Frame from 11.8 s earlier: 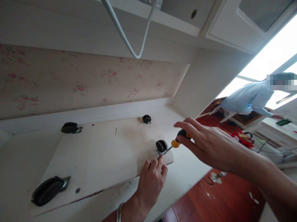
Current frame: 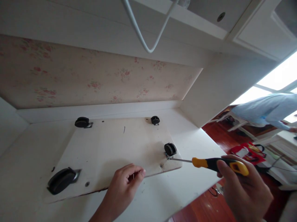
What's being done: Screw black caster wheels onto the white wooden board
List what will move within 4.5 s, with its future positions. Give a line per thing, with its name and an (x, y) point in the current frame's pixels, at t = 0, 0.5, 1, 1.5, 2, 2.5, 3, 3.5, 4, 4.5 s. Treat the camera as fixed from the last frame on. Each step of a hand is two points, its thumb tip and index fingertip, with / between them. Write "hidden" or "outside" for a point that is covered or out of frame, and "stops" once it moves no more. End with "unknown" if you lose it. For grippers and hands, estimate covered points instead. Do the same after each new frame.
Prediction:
yellow and black screwdriver: (202, 163) (189, 154) (182, 149) (180, 149) (174, 149) (172, 147) (172, 148) stops
right hand: (219, 161)/(225, 158) (199, 149)/(202, 146) (185, 142)/(189, 140) (183, 143)/(187, 138) (177, 146)/(177, 134) (170, 140)/(174, 133) (172, 142)/(181, 136) (171, 145)/(178, 139) (172, 141)/(182, 138) (174, 147)/(176, 139)

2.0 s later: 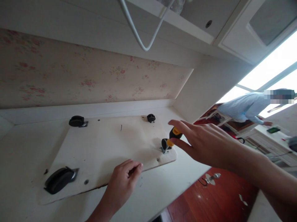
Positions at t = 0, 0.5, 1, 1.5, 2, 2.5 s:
right hand: (173, 139)/(173, 128) (167, 134)/(170, 128) (168, 135)/(176, 130) (168, 138)/(174, 132) (169, 135)/(177, 132) (171, 139)/(172, 133)

